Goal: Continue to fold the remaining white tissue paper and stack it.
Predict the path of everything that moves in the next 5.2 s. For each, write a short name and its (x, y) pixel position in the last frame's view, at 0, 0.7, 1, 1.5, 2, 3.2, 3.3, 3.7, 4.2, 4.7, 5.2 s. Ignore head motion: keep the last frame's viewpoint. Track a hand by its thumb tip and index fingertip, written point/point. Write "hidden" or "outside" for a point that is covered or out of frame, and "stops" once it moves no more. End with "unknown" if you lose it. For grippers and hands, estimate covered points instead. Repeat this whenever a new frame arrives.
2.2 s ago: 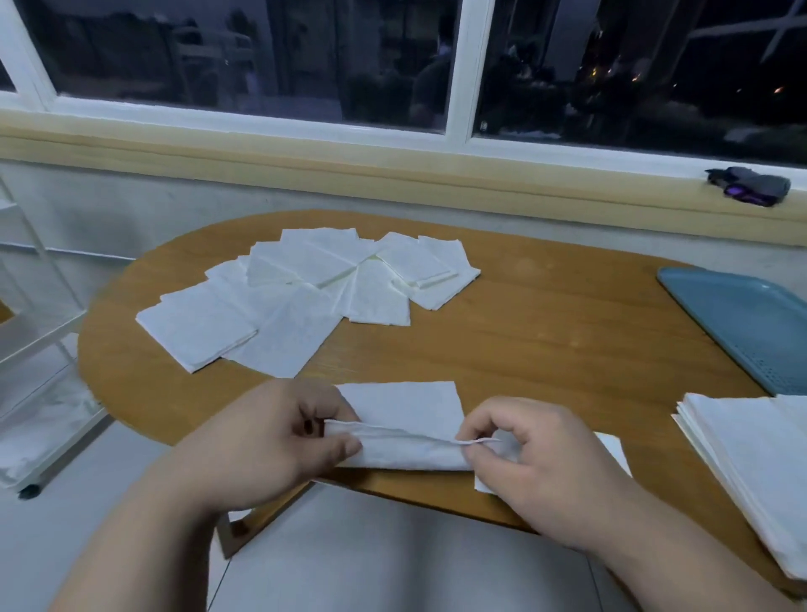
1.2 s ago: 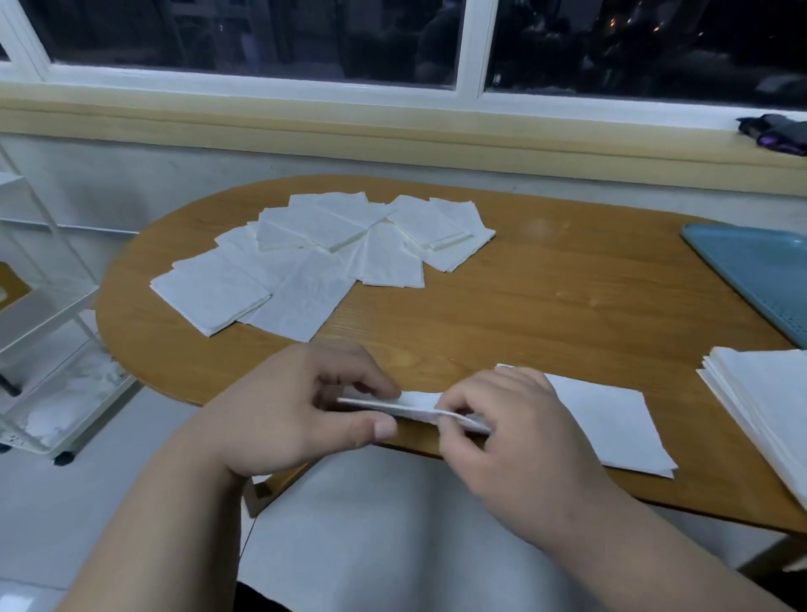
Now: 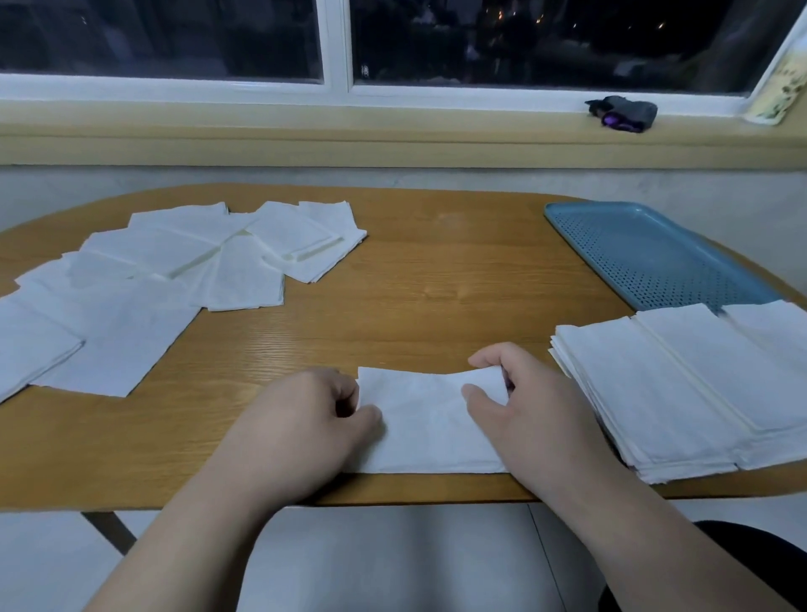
small stack of folded white tissues: hidden hidden hidden hidden hidden hidden hidden hidden hidden (467, 430) (729, 345)
white tissue: (294, 230) (294, 230) (294, 230) (294, 230) (276, 224) (436, 418) (438, 415) (424, 416) (413, 421) (449, 418) (652, 334)
left hand: (375, 397)/(330, 421) (386, 427)/(381, 401) (366, 406)/(361, 392) (231, 330)/(231, 336) (214, 315)/(213, 325) (380, 400)/(398, 389) (386, 402)/(403, 394) (377, 403)/(392, 392) (378, 421)/(381, 404) (410, 403)/(392, 325) (671, 381)/(593, 282)
right hand: (468, 379)/(468, 356) (457, 418)/(456, 404) (416, 345)/(414, 339) (286, 264)/(289, 255) (292, 238)/(292, 250) (500, 384)/(491, 349) (505, 381)/(498, 350) (490, 385)/(478, 386) (466, 400)/(454, 395) (510, 420)/(502, 420) (725, 369)/(759, 371)

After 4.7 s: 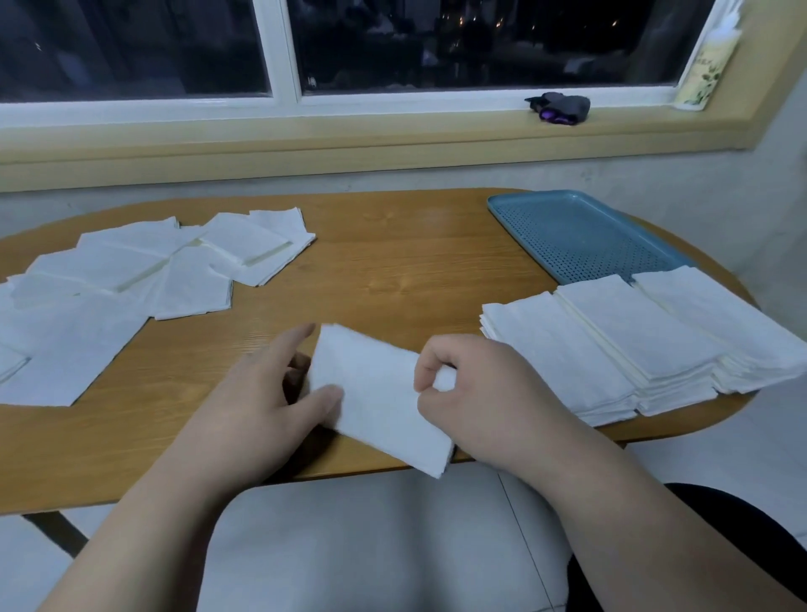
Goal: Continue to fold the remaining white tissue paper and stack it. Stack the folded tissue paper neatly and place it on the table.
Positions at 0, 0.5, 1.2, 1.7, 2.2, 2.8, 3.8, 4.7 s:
small stack of folded white tissues: (382, 399) (559, 297) (581, 320) (567, 348) (547, 329) hidden hidden hidden
white tissue: (382, 396) (535, 298) (564, 319) (555, 343) (536, 340) stops
white tissue: (246, 237) (246, 237) (246, 237) (246, 237) (246, 237) (246, 237) (245, 256) (333, 395)
left hand: (340, 384)/(322, 315) (519, 328)/(471, 254) (550, 324)/(559, 307) (541, 353)/(533, 327) (485, 340)/(480, 317) (214, 319)/(212, 302) (177, 308)/(181, 293) (259, 419)/(277, 405)
right hand: (427, 389)/(417, 389) (588, 320)/(606, 317) (614, 347)/(607, 339) (615, 357)/(595, 339) (549, 340)/(536, 321) (264, 293)/(264, 287) (263, 254)/(254, 265) (343, 397)/(344, 411)

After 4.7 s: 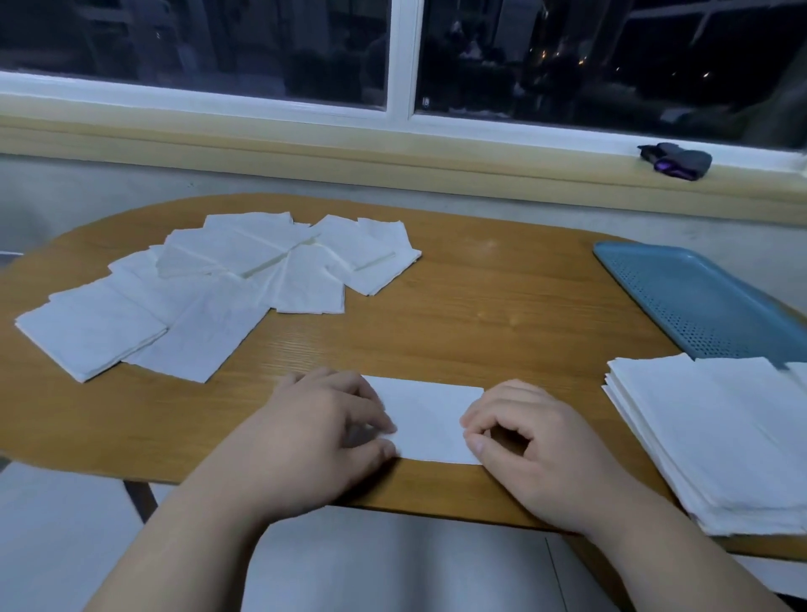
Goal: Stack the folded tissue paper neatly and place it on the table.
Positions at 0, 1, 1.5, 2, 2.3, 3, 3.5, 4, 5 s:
white tissue: (426, 420) (491, 485) stops
white tissue: (353, 242) (331, 235) (331, 266) (393, 334) (438, 385) (444, 337) (449, 399) (451, 447) (434, 428)
left hand: (405, 445)/(403, 428) (329, 310)/(334, 310) (340, 318)/(345, 318) (425, 417)/(408, 345) (401, 418)/(403, 429) (397, 325)/(400, 322) (398, 307)/(401, 307) (392, 438)/(414, 435) (383, 390)/(374, 391)
right hand: (473, 436)/(474, 451) (361, 256)/(358, 265) (411, 267)/(410, 275) (473, 320)/(470, 328) (516, 407)/(511, 412) (491, 347)/(490, 302) (507, 340)/(495, 328) (495, 441)/(497, 449) (481, 394)/(490, 406)

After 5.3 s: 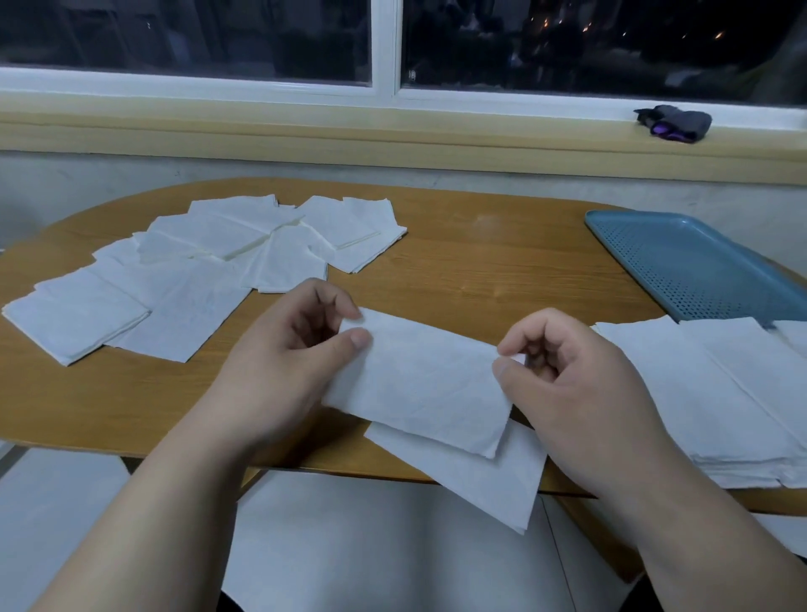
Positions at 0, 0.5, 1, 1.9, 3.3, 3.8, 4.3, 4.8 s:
white tissue: (426, 381) (466, 450) (451, 427) (437, 418) (437, 430) stops
white tissue: (337, 221) (337, 221) (337, 221) (337, 221) (318, 217) (390, 301) (459, 380) (448, 396)
left hand: (368, 332)/(360, 328) (427, 380)/(430, 387) (409, 392)/(412, 395) (389, 395)/(391, 384) (270, 286)/(278, 288) (339, 310)/(281, 217) (397, 359)/(407, 280) (380, 380)/(417, 359)
right hand: (500, 359)/(502, 361) (547, 440)/(529, 451) (522, 407)/(496, 404) (509, 381)/(478, 377) (345, 218)/(341, 232) (409, 275)/(403, 286) (536, 321)/(519, 317) (491, 357)/(482, 363)

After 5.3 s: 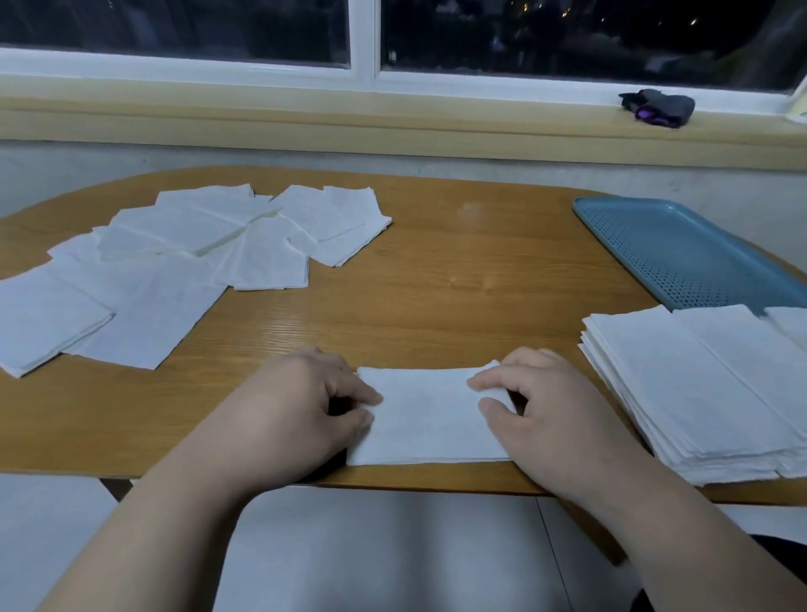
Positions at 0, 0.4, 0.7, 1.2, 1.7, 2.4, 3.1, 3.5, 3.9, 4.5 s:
white tissue: (318, 212) (318, 212) (318, 212) (302, 210) (302, 207) (412, 367) (436, 413) (435, 419) stops
white tissue: hidden hidden hidden hidden hidden (336, 232) (336, 232) (336, 232) (336, 232) (314, 223)
left hand: (373, 409)/(391, 397) (350, 353)/(360, 359) (301, 307)/(307, 311) (273, 281)/(284, 281) (266, 283)/(273, 274) (351, 339)/(356, 272) (380, 404)/(399, 398) (369, 385)/(381, 387) (294, 305)/(302, 311) (278, 283)/(287, 281)
right hand: (484, 391)/(462, 379) (453, 345)/(441, 345) (360, 260)/(356, 266) (317, 236)/(332, 241) (336, 196)/(337, 216) (497, 311)/(477, 329) (488, 377)/(477, 366) (476, 374)/(469, 351) (343, 269)/(344, 264) (325, 245)/(330, 256)

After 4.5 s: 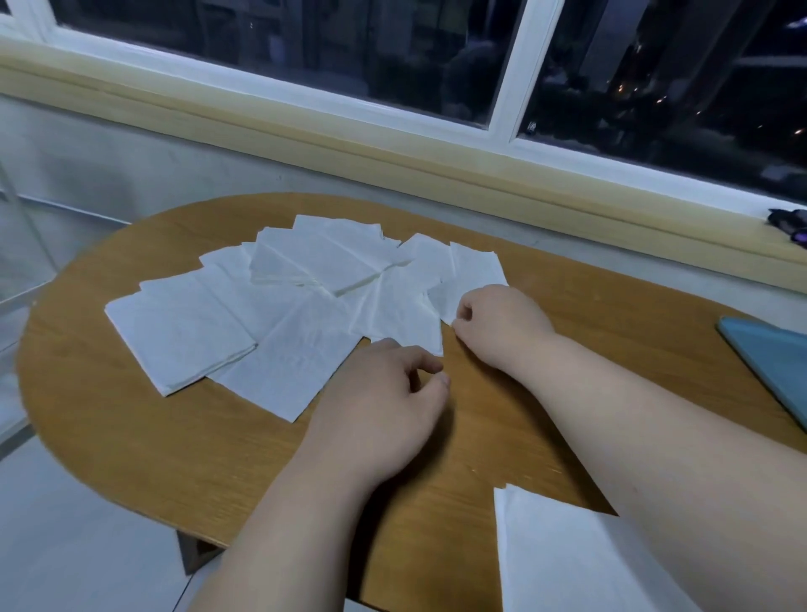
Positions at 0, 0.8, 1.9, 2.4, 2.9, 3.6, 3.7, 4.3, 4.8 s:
white tissue: (460, 290) (487, 330) (536, 323) (703, 543) (629, 591) (614, 593) (618, 597) outside outside
left hand: (444, 365)/(447, 360) (464, 390)/(463, 390) (507, 372)/(464, 287) (602, 511)/(664, 481) (563, 585)/(574, 553) (570, 582)/(570, 483) (572, 580)/(581, 479) outside outside
right hand: (463, 315)/(464, 326) (510, 356)/(506, 375) (608, 367)/(605, 366) (785, 540)/(741, 488) (681, 565)/(649, 538) (670, 568)/(626, 494) (670, 571)/(625, 516) outside outside

